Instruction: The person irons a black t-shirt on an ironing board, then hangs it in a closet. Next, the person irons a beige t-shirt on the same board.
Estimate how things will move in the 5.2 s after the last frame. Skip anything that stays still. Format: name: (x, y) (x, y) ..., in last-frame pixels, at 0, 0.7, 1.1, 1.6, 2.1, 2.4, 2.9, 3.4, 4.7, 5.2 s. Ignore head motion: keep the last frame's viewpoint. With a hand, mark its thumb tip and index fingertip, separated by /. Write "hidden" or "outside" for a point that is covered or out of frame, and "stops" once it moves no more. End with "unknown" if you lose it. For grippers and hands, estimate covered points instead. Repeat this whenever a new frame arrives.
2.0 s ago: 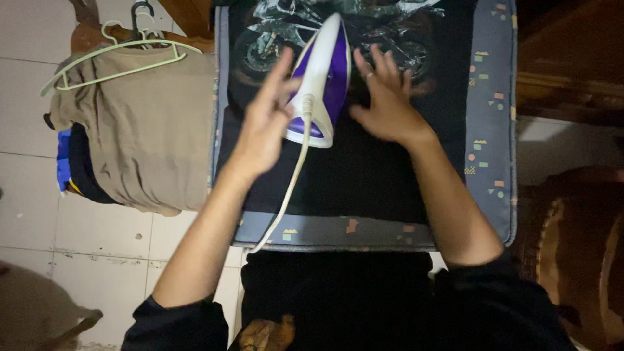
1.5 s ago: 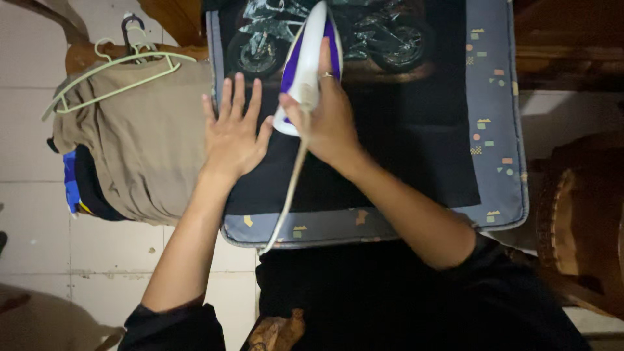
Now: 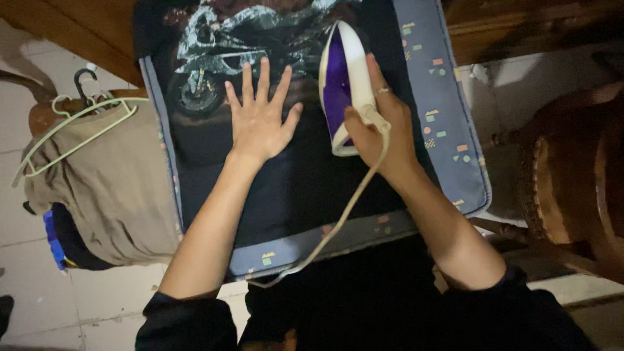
white and purple iron: (346, 88) (366, 61) (385, 75) (395, 86) (376, 67) (341, 92) (353, 84) (376, 80) (319, 98) (278, 96)
left hand: (299, 107)/(288, 68) (332, 95)/(327, 59) (334, 90)/(331, 54) (285, 79)/(271, 42) (319, 89)/(314, 52) (305, 83)/(301, 53) (313, 90)/(307, 55) (321, 94)/(314, 58) (266, 136)/(247, 99) (262, 173)/(245, 133)
right hand: (352, 109)/(376, 58) (369, 79)/(395, 26) (391, 89)/(411, 39) (400, 105)/(426, 56) (385, 91)/(405, 38) (351, 122)/(367, 71) (363, 105)/(379, 51) (385, 97)/(403, 46) (329, 118)/(340, 61) (284, 117)/(293, 60)

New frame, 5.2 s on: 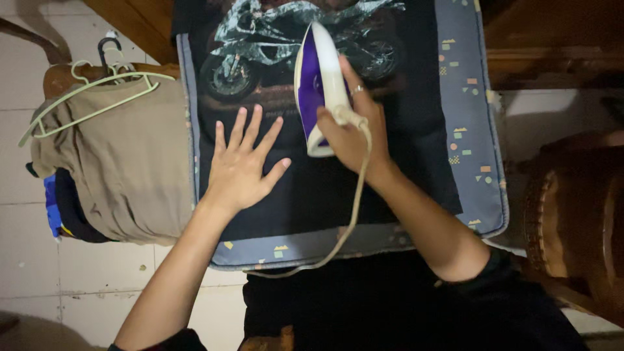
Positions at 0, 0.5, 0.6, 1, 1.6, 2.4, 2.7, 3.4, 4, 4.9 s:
white and purple iron: (321, 90) (298, 83) (292, 97) (261, 94) (217, 108) (200, 103) (200, 102) (207, 113) (237, 106) (281, 105)
left hand: (287, 164)/(277, 122) (271, 110)/(267, 77) (264, 116)/(258, 82) (211, 136)/(205, 114) (196, 136)/(193, 120) (200, 144)/(189, 117) (199, 141)/(190, 120) (199, 139)/(191, 121) (200, 138)/(191, 121) (263, 74)/(256, 45)
right hand: (322, 111)/(343, 56) (294, 102)/(317, 46) (282, 118)/(308, 61) (255, 120)/(276, 58) (200, 145)/(227, 73) (193, 151)/(213, 75) (192, 151)/(211, 73) (200, 159)/(218, 83) (228, 148)/(254, 77) (274, 145)/(306, 77)

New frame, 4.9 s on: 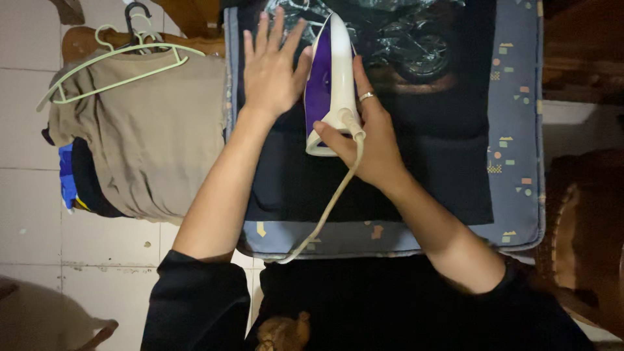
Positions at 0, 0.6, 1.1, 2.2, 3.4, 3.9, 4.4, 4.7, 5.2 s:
white and purple iron: (331, 86) (396, 87) (412, 74) (452, 70) (486, 83) (475, 72) (470, 80) (443, 86) (424, 88)
left hand: (306, 53)/(302, 21) (304, 56)/(298, 19) (355, 88)/(355, 51) (391, 83)/(400, 43) (406, 87)/(412, 45) (409, 87)/(413, 48) (379, 75)/(378, 39) (349, 78)/(343, 41) (350, 84)/(345, 46)
right hand: (320, 128)/(361, 58) (384, 120)/(431, 55) (403, 105)/(450, 41) (441, 94)/(496, 39) (478, 102)/(532, 53) (460, 91)/(515, 41) (461, 104)/(512, 46) (439, 117)/(480, 55) (415, 123)/(457, 57)

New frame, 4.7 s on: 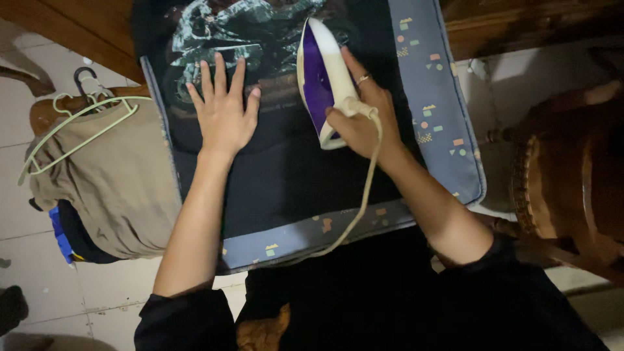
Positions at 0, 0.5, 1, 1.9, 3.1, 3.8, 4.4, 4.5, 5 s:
white and purple iron: (327, 84) (306, 90) (294, 101) (242, 110) (203, 123) (181, 126) (197, 110) (214, 109) (271, 93)
left hand: (257, 93)/(242, 61) (260, 98)/(245, 65) (260, 102)/(244, 71) (217, 123)/(208, 105) (200, 164)/(184, 140) (196, 165)/(182, 141) (195, 169)/(183, 142) (195, 167)/(183, 139) (247, 109)/(235, 76)
right hand: (334, 112)/(349, 49) (311, 122)/(323, 57) (297, 136)/(311, 71) (240, 151)/(257, 86) (198, 166)/(207, 94) (177, 176)/(185, 98) (196, 163)/(209, 89) (207, 161)/(224, 83) (264, 148)/(286, 69)

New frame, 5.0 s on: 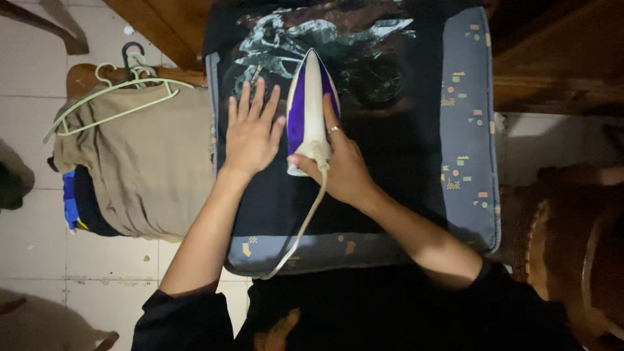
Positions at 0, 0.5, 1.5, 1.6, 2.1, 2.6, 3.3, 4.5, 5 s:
white and purple iron: (312, 112) (363, 114) (411, 105) (417, 103) (425, 107) (467, 128) (485, 149) stops
black t-shirt with motorcycle print: (336, 117) (336, 117) (336, 117) (336, 117) (336, 117) (336, 117) (336, 117) (335, 105) (328, 90)
left hand: (281, 119)/(276, 86) (284, 116)/(271, 82) (341, 115)/(343, 80) (341, 117)/(343, 81) (340, 117)/(342, 82) (348, 109)/(348, 77) (340, 104)/(334, 73) (312, 33)/(295, 14) (290, 56)/(280, 16)
right hand: (293, 161)/(331, 93) (352, 152)/(388, 95) (407, 132)/(445, 84) (414, 132)/(451, 87) (419, 131)/(462, 87) (464, 153)/(506, 106) (562, 150)/(579, 93) (364, 36)/outside (364, 44)/(387, 6)

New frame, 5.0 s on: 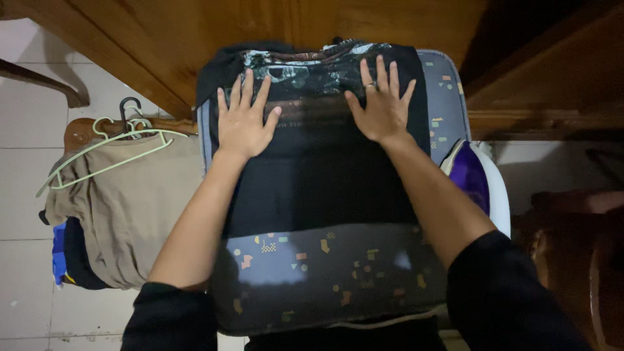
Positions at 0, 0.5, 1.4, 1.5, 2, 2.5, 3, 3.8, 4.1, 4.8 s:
white and purple iron: (478, 183) (478, 183) (478, 183) (478, 183) (478, 183) (478, 183) (478, 183) (478, 183) (481, 188) (413, 164)
black t-shirt with motorcycle print: (317, 138) (323, 141) (310, 121) (310, 121) (310, 119) (310, 125) (316, 124) (319, 134) stops
left hand: (278, 111)/(267, 77) (280, 105)/(268, 75) (291, 162)/(258, 121) (290, 162)/(255, 122) (277, 113)/(266, 88) (281, 111)/(264, 78) (312, 110)/(305, 74) (439, 204)/(444, 172) (435, 203)/(444, 172) (358, 164)/(355, 132)
right hand: (347, 95)/(365, 62) (352, 88)/(366, 56) (324, 140)/(355, 100) (322, 141)/(355, 100) (330, 97)/(347, 71) (337, 97)/(351, 67) (326, 102)/(332, 70) (560, 200)/(572, 155) (472, 240)/(532, 201) (416, 195)/(451, 159)

